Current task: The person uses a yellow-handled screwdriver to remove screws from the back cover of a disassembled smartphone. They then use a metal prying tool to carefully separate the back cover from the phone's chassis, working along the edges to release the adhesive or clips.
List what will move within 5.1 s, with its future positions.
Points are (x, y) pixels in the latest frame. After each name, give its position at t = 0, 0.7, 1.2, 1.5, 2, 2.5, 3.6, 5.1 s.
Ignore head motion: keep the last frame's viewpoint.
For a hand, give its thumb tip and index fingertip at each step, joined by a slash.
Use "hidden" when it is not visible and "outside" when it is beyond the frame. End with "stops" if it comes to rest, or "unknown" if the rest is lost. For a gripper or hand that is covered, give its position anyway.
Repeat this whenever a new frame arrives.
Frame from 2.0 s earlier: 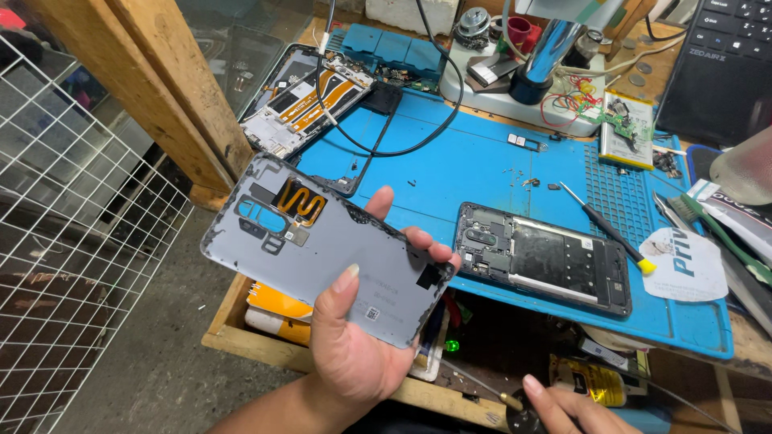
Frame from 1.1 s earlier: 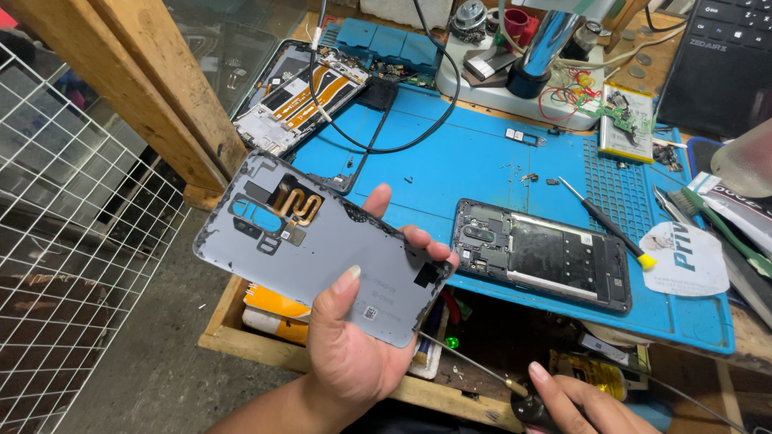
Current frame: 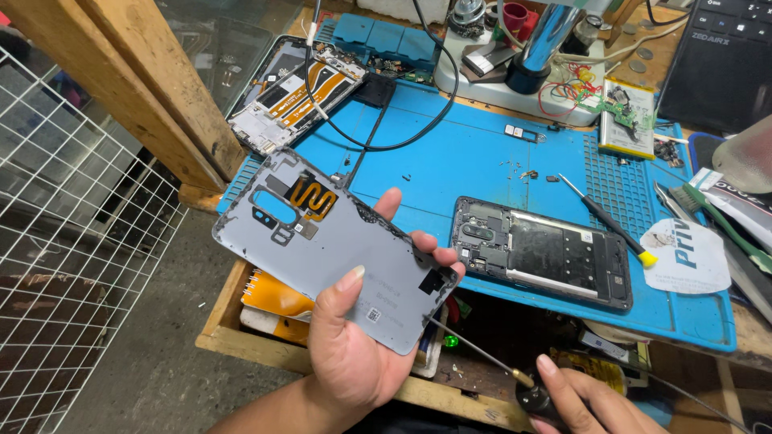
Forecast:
black-handled tool with long metal shaft: (526, 381) (524, 385) (523, 382) (524, 381) (525, 379) (527, 377) (532, 372) (543, 365)
right hand: (534, 413)/(542, 362) (531, 414)/(537, 365) (530, 414)/(537, 364) (531, 414)/(538, 362) (531, 414)/(541, 360) (534, 412)/(544, 357) (540, 413)/(549, 354) (553, 404)/(564, 347)

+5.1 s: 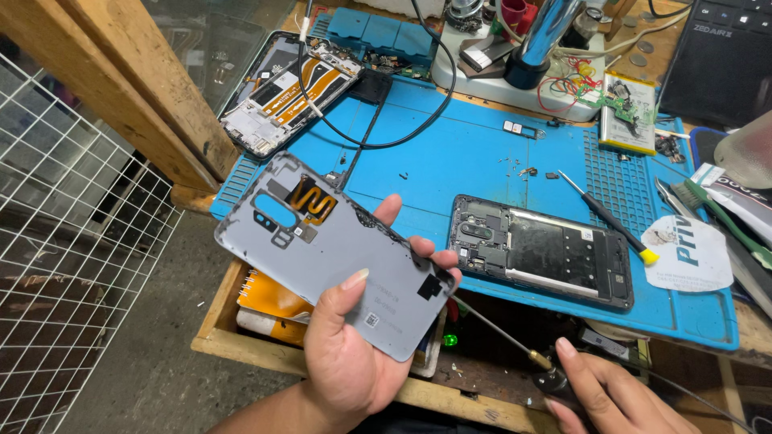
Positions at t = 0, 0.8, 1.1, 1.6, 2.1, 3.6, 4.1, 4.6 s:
grey phone back cover: (335, 256) (337, 257) (338, 258) (343, 260) (347, 259) (365, 263) stops
left hand: (358, 275)/(396, 203) (357, 278)/(398, 204) (365, 282)/(399, 205) (366, 281)/(404, 208) (371, 282)/(410, 210) (382, 278)/(428, 222) stops

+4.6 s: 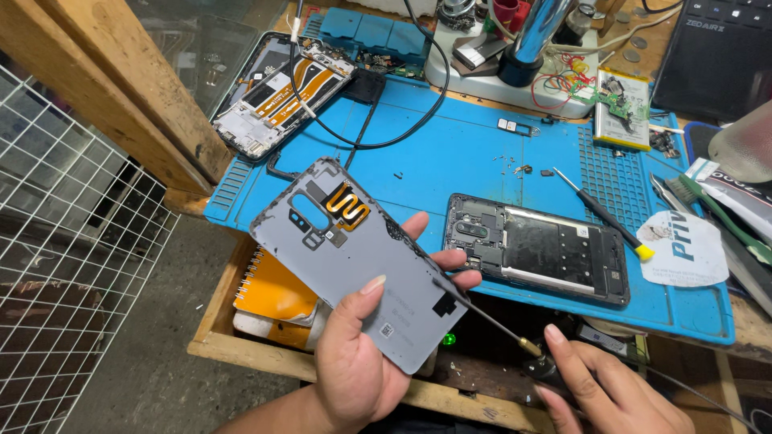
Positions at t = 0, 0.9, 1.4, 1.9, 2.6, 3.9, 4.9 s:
grey phone back cover: (359, 265) (495, 342) (528, 354) (536, 359) (504, 345) (345, 252) (347, 257)
black-handled tool with long metal shaft: (533, 350) (562, 361) (602, 358) (615, 368) (570, 354) (519, 358) (520, 352)
left hand: (377, 281)/(422, 221) (491, 348)/(573, 364) (527, 373)/(595, 364) (537, 390)/(603, 372) (512, 371)/(568, 324) (340, 271)/(406, 200) (342, 280)/(409, 203)
right hand: (545, 392)/(554, 331) (570, 402)/(546, 357) (659, 280)/(624, 260) (692, 277)/(664, 266) (606, 420)/(619, 412) (534, 392)/(532, 353) (530, 390)/(530, 348)

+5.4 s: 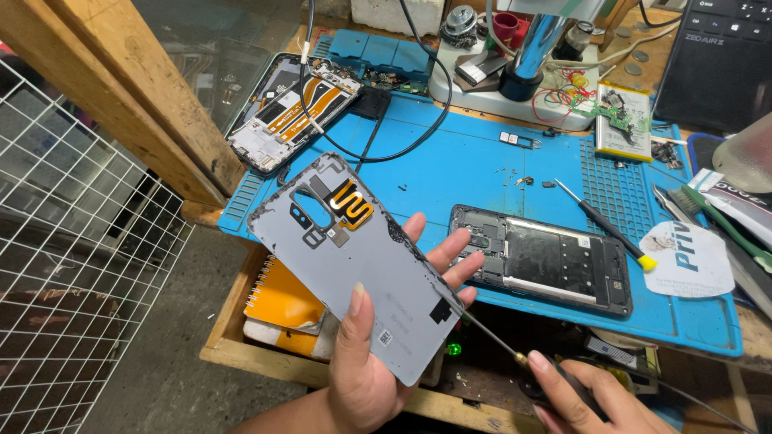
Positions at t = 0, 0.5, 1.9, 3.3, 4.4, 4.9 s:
grey phone back cover: (355, 266) (330, 261) (404, 200) (386, 189) stops
black-handled tool with long metal shaft: (525, 362) (531, 371) (558, 265) (496, 353) (491, 357) (501, 359)
left hand: (347, 286)/(417, 218) (330, 279)/(398, 211) (360, 241)/(370, 211) (379, 265)/(360, 195) stops
right hand: (537, 401)/(536, 358) (545, 408)/(541, 368) (562, 319)/(578, 241) (535, 414)/(508, 367) (530, 412)/(504, 370) (539, 420)/(510, 371)

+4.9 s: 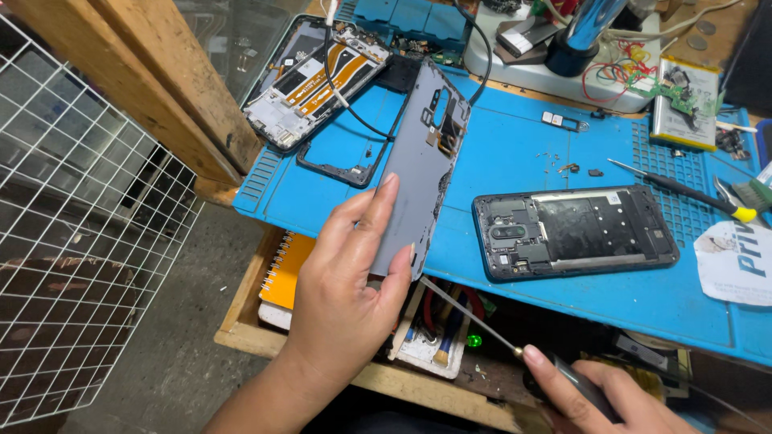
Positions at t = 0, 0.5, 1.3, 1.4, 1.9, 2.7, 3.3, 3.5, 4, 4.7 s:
grey phone back cover: (420, 170) (417, 173) (420, 180) (420, 179) (423, 179) (422, 187) (401, 182) (422, 203) stops
black-handled tool with long metal shaft: (522, 354) (509, 353) (511, 348) (512, 347) (509, 349) (506, 349) (526, 367) (522, 365) (496, 357) (504, 343)
left hand: (406, 254)/(390, 178) (404, 252)/(387, 178) (404, 257)/(390, 181) (403, 257)/(389, 180) (401, 258)/(390, 181) (399, 265)/(392, 187) (389, 260)/(386, 212) (370, 250)/(379, 209) (380, 266)/(378, 213) (385, 266)/(384, 212)
right hand: (559, 418)/(533, 368) (543, 415)/(525, 366) (550, 417)/(528, 362) (549, 417)/(527, 361) (549, 409)/(523, 367) (551, 410)/(524, 364) (567, 412)/(543, 367) (560, 411)/(539, 365) (534, 415)/(509, 371) (539, 413)/(517, 366)

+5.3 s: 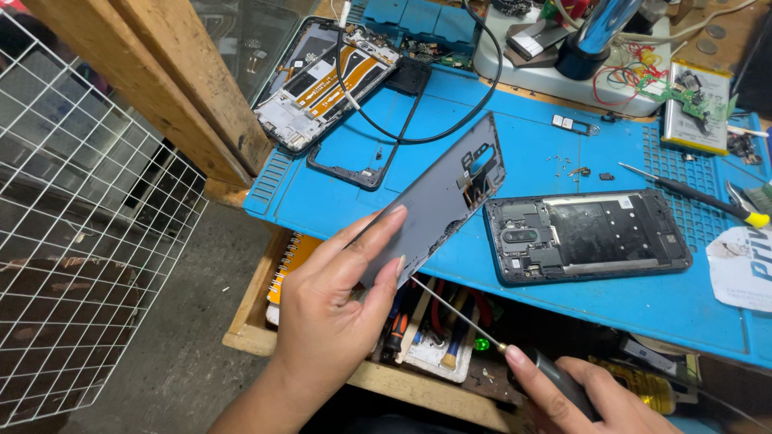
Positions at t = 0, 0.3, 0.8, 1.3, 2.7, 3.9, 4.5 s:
grey phone back cover: (435, 201) (436, 202) (435, 204) (435, 206) (424, 211) (420, 209) (418, 211)
left hand: (397, 263)/(396, 210) (396, 266)/(396, 211) (396, 268)/(397, 213) (395, 271)/(395, 216) (391, 270)/(385, 216) stops
right hand: (540, 415)/(519, 367) (541, 414)/(524, 361) (545, 412)/(520, 362) (545, 411)/(525, 365) (535, 417)/(508, 366) (524, 411)/(506, 361) (529, 412)/(508, 359)

